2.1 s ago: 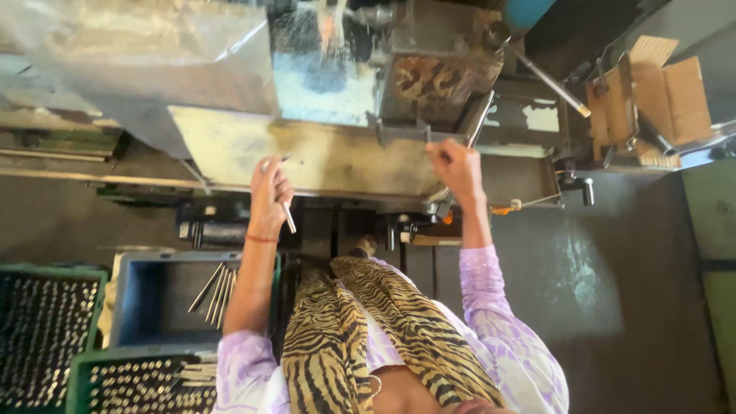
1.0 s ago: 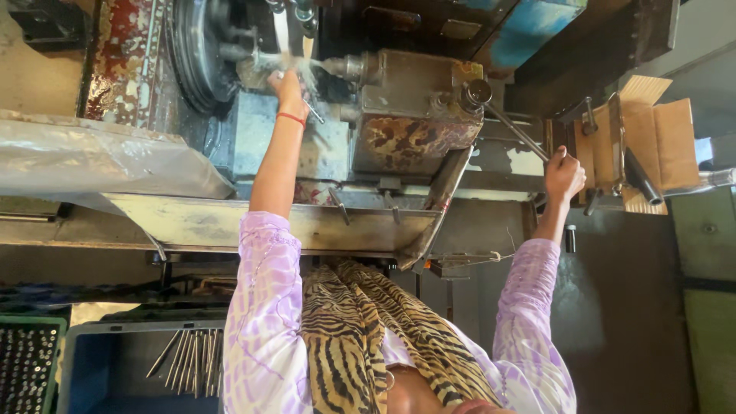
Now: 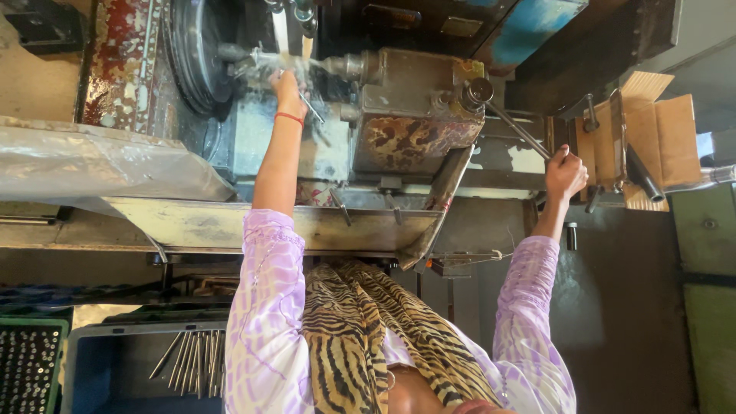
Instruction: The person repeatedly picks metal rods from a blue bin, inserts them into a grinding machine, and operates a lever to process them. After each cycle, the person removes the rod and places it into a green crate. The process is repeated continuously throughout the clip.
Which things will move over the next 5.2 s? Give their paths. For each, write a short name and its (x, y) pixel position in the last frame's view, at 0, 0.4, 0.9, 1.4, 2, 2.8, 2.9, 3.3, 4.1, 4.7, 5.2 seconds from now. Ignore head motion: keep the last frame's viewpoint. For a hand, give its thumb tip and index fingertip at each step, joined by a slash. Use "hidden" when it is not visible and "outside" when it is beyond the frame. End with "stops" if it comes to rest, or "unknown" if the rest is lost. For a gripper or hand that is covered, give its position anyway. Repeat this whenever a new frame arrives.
steel rod: (309, 107) (304, 93) (302, 62) (303, 60) (287, 58) (285, 60) (285, 62) (285, 62) hidden hidden hidden
steel rod: (285, 59) (286, 58) (298, 68) (299, 66) (279, 66) (279, 70) (282, 70) (241, 171) (144, 374) outside (166, 379)
ring clamp with long screw: (278, 76) (279, 67) (275, 41) (277, 48) (256, 54) (252, 53) (247, 51) (247, 51) hidden hidden hidden
ring clamp with long screw: (256, 54) (256, 54) (270, 45) (265, 50) (245, 60) (245, 63) (243, 57) (229, 178) outside outside outside
left hand: (291, 57)/(288, 58) (290, 51)/(273, 42) (301, 36)/(283, 29) (298, 40)/(276, 33) (277, 41)/(249, 38) (273, 39)/(252, 41) (268, 30)/(254, 33) (250, 176)/(247, 186) (123, 397)/outside outside outside
right hand: (567, 133)/(559, 150) (564, 139)/(557, 158) (569, 131)/(563, 149) (568, 130)/(560, 151) (556, 143)/(554, 160) (546, 179)/(583, 181) (537, 214)/(549, 215) (458, 273)/(450, 274) (153, 400)/(155, 405) outside outside

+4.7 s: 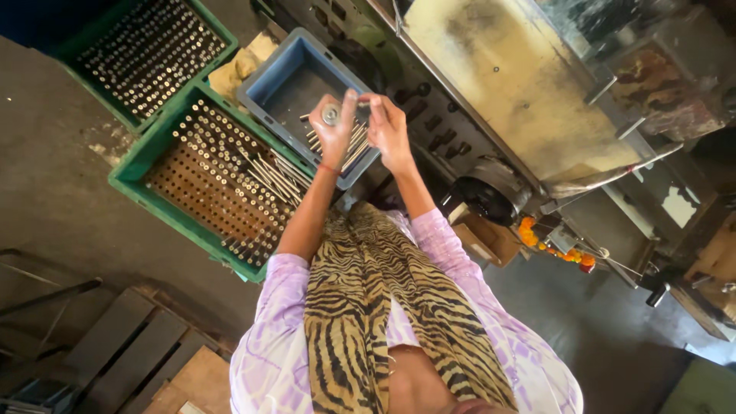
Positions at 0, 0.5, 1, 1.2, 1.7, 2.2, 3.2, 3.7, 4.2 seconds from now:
steel rod: (331, 116) (357, 112) (309, 107) hidden hidden hidden hidden hidden hidden
ring clamp with long screw: (332, 114) (379, 73) (450, 132) (451, 153) (457, 154) (466, 176) (460, 172) (451, 170) (450, 161)
left hand: (353, 95)/(340, 116) (369, 106)/(364, 108) (321, 108)/(322, 104) (318, 123)/(319, 125) (345, 123)/(345, 127) (303, 93)/(302, 97) (318, 104)/(319, 107) (287, 93)/(286, 94) (280, 106)/(283, 106)
right hand: (376, 102)/(362, 105) (406, 89)/(404, 86) (470, 153)/(470, 149) (469, 170)/(468, 167) (473, 172)/(474, 169) (479, 190)/(479, 186) (472, 186)/(473, 183) (463, 185)/(464, 180) (461, 175)/(463, 172)

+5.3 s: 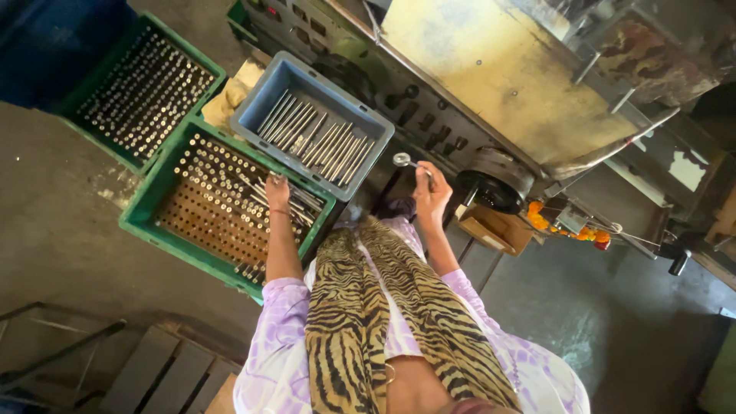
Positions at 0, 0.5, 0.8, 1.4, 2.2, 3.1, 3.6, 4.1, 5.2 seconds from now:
steel rod: (277, 182) (320, 199) (390, 183) (444, 163) (494, 136) (629, 65) outside outside outside
ring clamp with long screw: (404, 161) (401, 161) (408, 149) (450, 158) (505, 129) (658, 41) outside outside outside
left hand: (286, 162)/(281, 169) (317, 167)/(321, 152) (406, 160)/(409, 142) (464, 170)/(458, 154) (519, 141)/(514, 130) (673, 55)/(662, 51) outside outside outside
right hand: (419, 170)/(420, 164) (419, 171)/(418, 163) (436, 164)/(433, 155) (479, 159)/(465, 179) (520, 156)/(519, 154) (657, 98)/(646, 101) outside outside outside

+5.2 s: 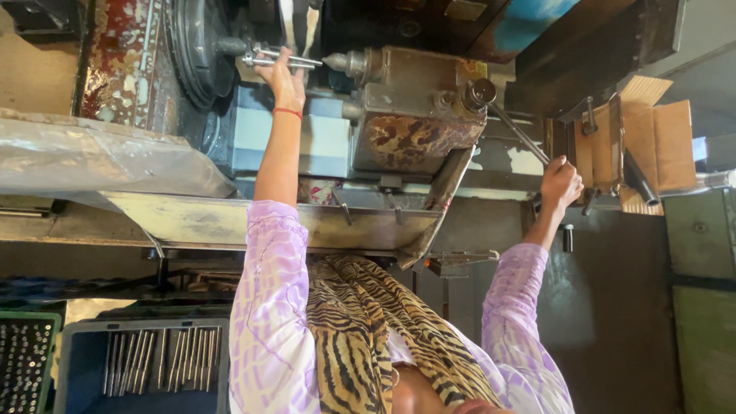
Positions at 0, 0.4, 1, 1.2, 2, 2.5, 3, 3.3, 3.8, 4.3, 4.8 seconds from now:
long steel tailstock lever: (521, 136) (520, 141) (518, 142) (521, 146) (526, 151) stops
steel rod: (282, 64) (279, 64) (277, 67) (276, 67) (266, 171) (185, 335) outside outside outside outside hidden
steel rod: (290, 58) (289, 56) (288, 60) (288, 61) (275, 87) hidden hidden hidden hidden hidden hidden
ring clamp with long screw: (250, 60) (246, 59) (244, 60) (243, 61) (250, 126) (205, 290) (149, 380) (164, 404) (148, 382) (261, 341) (289, 346)
ring clamp with long screw: (258, 51) (255, 53) (254, 55) (253, 55) (241, 82) hidden hidden hidden hidden hidden hidden
left hand: (286, 39)/(254, 37) (281, 37)/(247, 36) (280, 41)/(248, 38) (276, 38)/(245, 35) (265, 140)/(269, 152) (202, 321)/(190, 332) outside outside outside outside (149, 413)/(151, 413)
right hand: (564, 145)/(558, 160) (557, 151)/(553, 169) (550, 163)/(553, 178) (545, 171)/(554, 171) (455, 281)/(450, 285) (383, 294)/(382, 292) outside outside outside (257, 404)/(258, 392) (286, 400)/(288, 389)

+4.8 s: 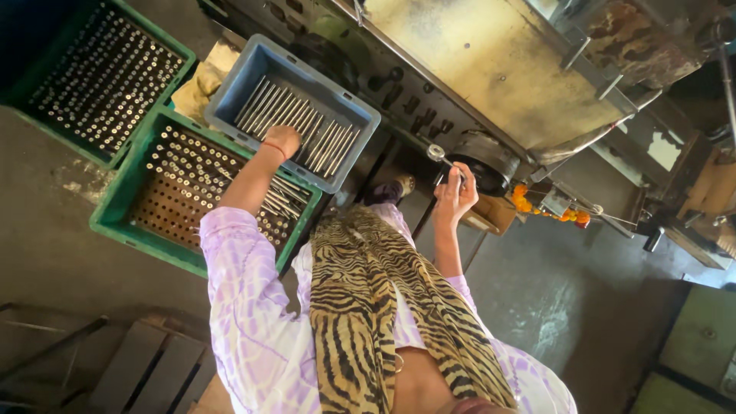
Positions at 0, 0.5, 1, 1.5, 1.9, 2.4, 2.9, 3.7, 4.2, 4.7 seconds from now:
steel rod: hidden hidden hidden hidden hidden (274, 181) (363, 158) (420, 161) (406, 171) (434, 168)
ring clamp with long screw: (438, 154) (436, 156) (446, 170) (450, 174) (434, 163) (429, 173) (399, 153) (429, 155) (427, 144) (440, 159)
left hand: (303, 138)/(302, 141) (325, 145)/(328, 145) (317, 97)/(319, 91) (280, 90)/(279, 78) (278, 180)/(265, 173) (284, 168)/(274, 173) (359, 156)/(359, 130) (439, 169)/(436, 148) (448, 156)/(438, 150) (463, 168)/(455, 160)
right hand: (455, 170)/(454, 166) (453, 170)/(452, 166) (461, 184)/(461, 179) (465, 188)/(465, 183) (451, 175)/(451, 170) (444, 185)/(443, 179) (425, 165)/(420, 156) (452, 172)/(446, 166) (454, 166)/(452, 169) (460, 179)/(465, 172)

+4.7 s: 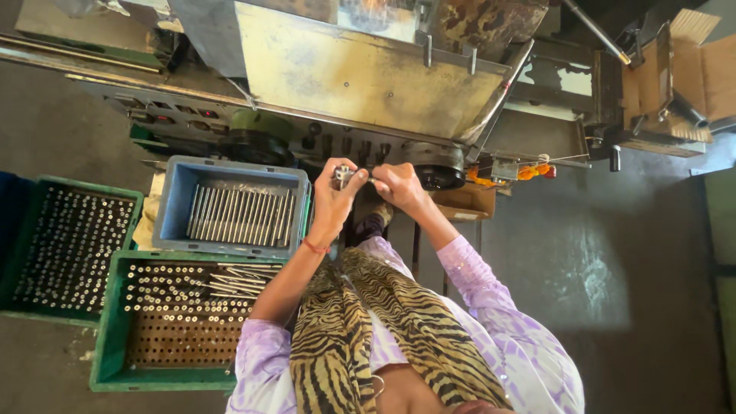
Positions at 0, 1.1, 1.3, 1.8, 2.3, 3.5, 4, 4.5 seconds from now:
long steel tailstock lever: (596, 29) (596, 29) (596, 29) (596, 29) outside stops
steel rod: (340, 184) (354, 181) (376, 129) outside outside outside outside outside
ring clamp with long screw: (344, 174) (364, 151) (381, 122) outside outside outside outside outside
left hand: (365, 172)/(355, 169) (384, 150)/(376, 153) (399, 120)/(394, 122) outside outside outside outside outside
right hand: (371, 182)/(375, 175) (401, 168)/(418, 179) (408, 154)/(422, 164) outside outside/(627, 5) outside outside outside/(620, 15)

